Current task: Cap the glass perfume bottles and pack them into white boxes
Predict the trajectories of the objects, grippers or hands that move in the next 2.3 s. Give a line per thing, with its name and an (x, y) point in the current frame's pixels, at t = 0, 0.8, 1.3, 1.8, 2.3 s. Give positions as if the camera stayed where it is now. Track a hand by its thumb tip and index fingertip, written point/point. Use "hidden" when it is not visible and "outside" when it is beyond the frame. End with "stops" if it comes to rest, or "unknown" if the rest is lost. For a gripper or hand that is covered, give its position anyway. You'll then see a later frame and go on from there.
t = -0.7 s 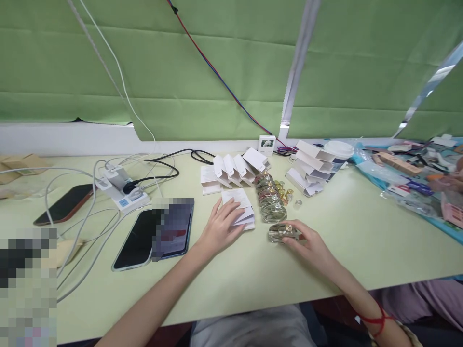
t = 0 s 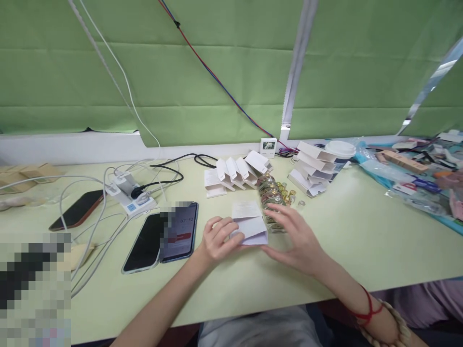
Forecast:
open white perfume box: (247, 218) (236, 217) (220, 155) (240, 167) (240, 167)
white cardboard insert: (252, 233) (303, 125) (308, 147) (315, 147) (315, 147)
left hand: (248, 239)/(240, 235) (228, 228)/(235, 211) (209, 173)/(220, 156) (253, 150)/(251, 147) (268, 143)/(265, 139)
right hand: (268, 241)/(265, 216) (319, 136)/(325, 130) (322, 154)/(317, 147) (335, 174)/(335, 168) (329, 184)/(327, 180)

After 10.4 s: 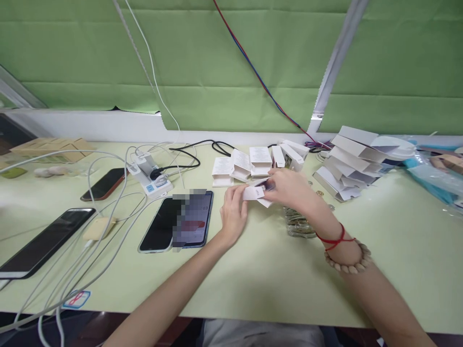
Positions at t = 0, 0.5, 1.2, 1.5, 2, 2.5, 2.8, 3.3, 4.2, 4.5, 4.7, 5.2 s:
white perfume box with picture: (260, 195) (261, 197) (255, 190) (251, 187) (254, 189) (258, 194) (254, 197) (258, 211) (260, 208) stops
left hand: (242, 202)/(246, 187) (246, 208)/(255, 184) (239, 201)/(247, 181) (238, 202)/(244, 184) (240, 202)/(245, 185) (247, 203)/(251, 185) (249, 203)/(251, 186) (251, 213)/(256, 195) stops
right hand: (265, 188)/(271, 192) (261, 193)/(264, 195) (264, 180)/(266, 185) (275, 167)/(278, 174) (324, 180)/(326, 179) (328, 219)/(321, 216) (310, 197)/(304, 195) (262, 203)/(261, 200) (284, 204)/(288, 202) (327, 218)/(326, 217) (318, 224)/(312, 221) (293, 214)/(285, 211)

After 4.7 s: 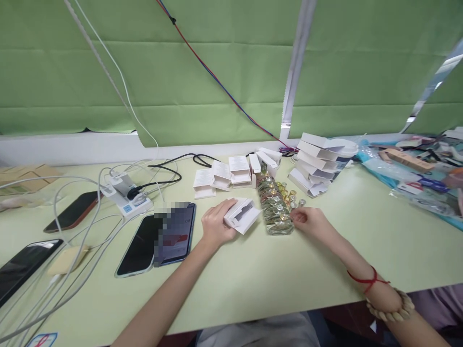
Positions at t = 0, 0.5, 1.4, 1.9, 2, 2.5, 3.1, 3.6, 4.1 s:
white perfume box with picture: (242, 216) (240, 214) (240, 224) (237, 214) (237, 214) (233, 224) (233, 212) (237, 203) (238, 200)
left hand: (233, 222)/(236, 203) (235, 221)/(235, 202) (231, 218)/(244, 206) (231, 213)/(233, 204) (233, 214)/(230, 201) (237, 223)/(247, 212) (236, 214)/(243, 203) (229, 206)/(230, 192) (219, 202)/(222, 187)
right hand: (295, 222)/(290, 220) (265, 215)/(259, 214) (236, 216)/(238, 219) (242, 216)/(246, 221) (241, 214)/(247, 222) (243, 224)/(244, 232) (241, 215)/(246, 223) (252, 203)/(248, 202) (263, 192)/(257, 180)

